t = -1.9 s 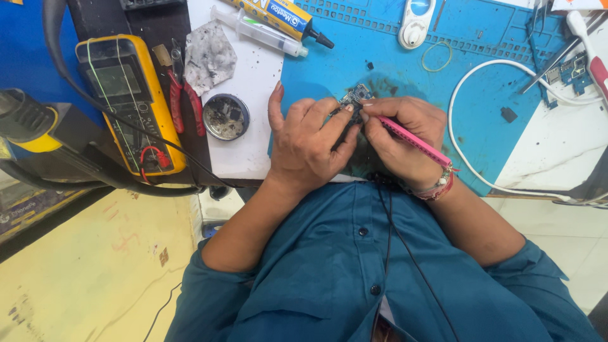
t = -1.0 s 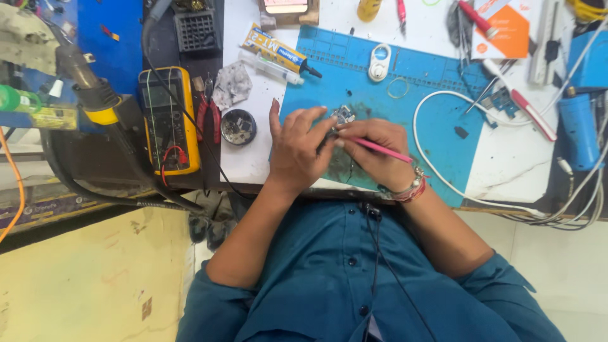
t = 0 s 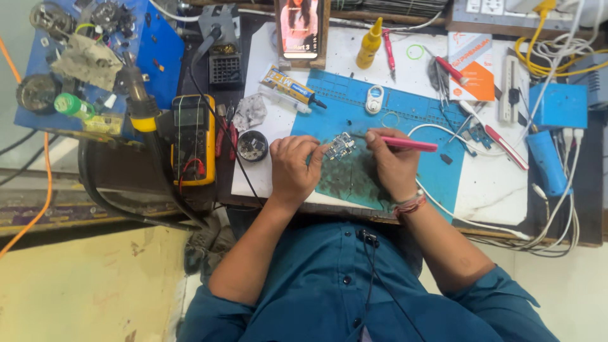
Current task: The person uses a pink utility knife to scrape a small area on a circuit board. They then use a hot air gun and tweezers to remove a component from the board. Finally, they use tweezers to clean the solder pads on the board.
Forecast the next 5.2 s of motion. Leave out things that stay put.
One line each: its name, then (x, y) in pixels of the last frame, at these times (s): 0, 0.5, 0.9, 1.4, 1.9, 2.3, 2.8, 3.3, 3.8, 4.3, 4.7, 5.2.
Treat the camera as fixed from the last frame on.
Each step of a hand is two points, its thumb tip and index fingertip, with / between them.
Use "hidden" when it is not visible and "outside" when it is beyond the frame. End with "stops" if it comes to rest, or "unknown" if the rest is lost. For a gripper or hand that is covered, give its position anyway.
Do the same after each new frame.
pink utility knife: (401, 143) (399, 111) (396, 122) (396, 122) (394, 124) (394, 123) (392, 126) (392, 127) (387, 131) (387, 135) stops
small circuit board: (340, 146) (345, 140) (347, 136) (344, 136) (344, 137) (343, 136) (342, 135) (341, 136) (341, 135) (342, 136) (339, 131) (340, 131)
left hand: (327, 145)/(319, 150) (347, 160)/(334, 135) (344, 152)/(338, 128) (346, 150)/(337, 128) (345, 150)/(336, 130) (345, 149)/(337, 127) (344, 148)/(336, 128) (344, 148)/(336, 128) (344, 148)/(337, 127) (336, 150)/(333, 127) (332, 151)/(332, 127) (333, 152)/(335, 137)
right hand: (369, 136)/(371, 131) (367, 117)/(366, 112) (362, 128)/(363, 119) (360, 132)/(362, 127) (355, 130)/(357, 124) (356, 129)/(358, 123) (354, 132)/(356, 127) (354, 133)/(354, 128) (356, 135)/(353, 130) (357, 125)/(357, 115) (358, 126)/(357, 120) (352, 129)/(350, 122)

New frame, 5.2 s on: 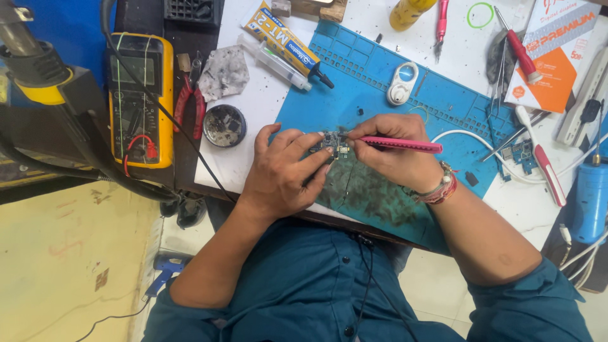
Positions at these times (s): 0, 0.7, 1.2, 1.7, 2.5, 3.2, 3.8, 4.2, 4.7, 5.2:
pink utility knife: (396, 143) (395, 145) (456, 114) (420, 83) stops
small circuit board: (335, 144) (335, 145) (333, 145) (334, 151) (332, 147) (321, 148) (337, 152) stops
black and yellow hot air gun: (44, 93) (44, 93) (44, 93) (44, 93) (5, 78) (402, 220) (373, 239) (349, 188) (307, 135) (311, 120)
metal tweezers: (510, 141) (510, 141) (510, 141) (510, 141) (510, 141) (510, 141) (510, 141) (507, 155) (565, 159) (404, 201)
left hand: (326, 168)/(329, 150) (325, 169)/(328, 150) (322, 169)/(319, 148) (296, 186)/(291, 177) (81, 140)/(53, 133) (351, 294)/(347, 293) (299, 255)/(298, 213) (265, 129)/(274, 127) (312, 59)/(292, 76) (321, 52)/(302, 73)
right hand: (350, 141)/(349, 131) (352, 142)/(350, 134) (411, 98)/(406, 123) (359, 160)/(352, 131) (332, 183)/(342, 156) (347, 196)/(334, 186) (385, 224)/(404, 219) (515, 175)/(535, 188) (560, 194)/(560, 193) (379, 180)/(384, 169)

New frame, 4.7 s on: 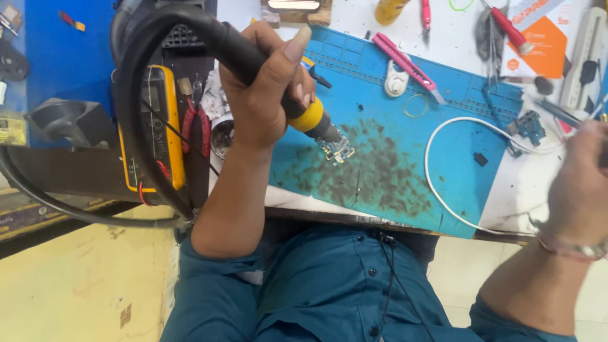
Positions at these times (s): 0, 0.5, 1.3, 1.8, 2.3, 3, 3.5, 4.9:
black and yellow hot air gun: (304, 114) (305, 99) (304, 88) (308, 73) (309, 72) (311, 71) stops
metal tweezers: (564, 116) (410, 179) (415, 118) (416, 132) (405, 137) stops
left hand: (299, 47)/(283, 66) (306, 39)/(293, 62) (292, 30)/(283, 53) (295, 24)/(292, 47) (297, 27)/(293, 49) (297, 30)/(297, 49) (300, 34)/(294, 59) (301, 38)/(293, 64)
right hand: (563, 148)/(564, 148) (380, 157)/(383, 146) (395, 105)/(392, 81) (380, 118)/(380, 108) (377, 127)/(379, 119) stops

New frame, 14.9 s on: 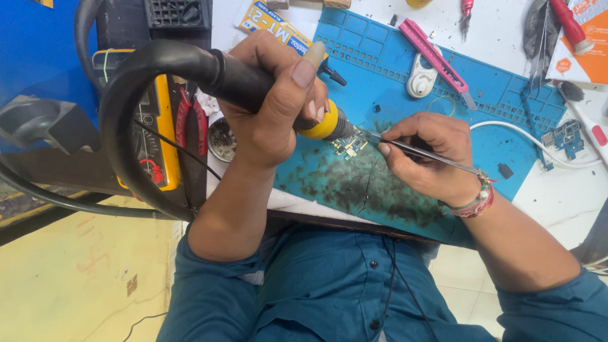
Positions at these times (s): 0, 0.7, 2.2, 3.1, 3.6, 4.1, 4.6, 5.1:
small circuit board: (350, 143) (350, 143) (336, 138) stops
black and yellow hot air gun: (320, 119) (256, 197) (28, 142) stops
metal tweezers: (418, 151) (428, 143) (415, 145) (414, 148) stops
left hand: (307, 64)/(295, 91) (131, 236)/(175, 223) (342, 166)/(315, 120) (342, 167)/(319, 123) (343, 167)/(319, 125) stops
right hand: (383, 147)/(390, 138) (397, 137)/(401, 131) (381, 142)/(387, 134) (378, 143)/(384, 135) stops

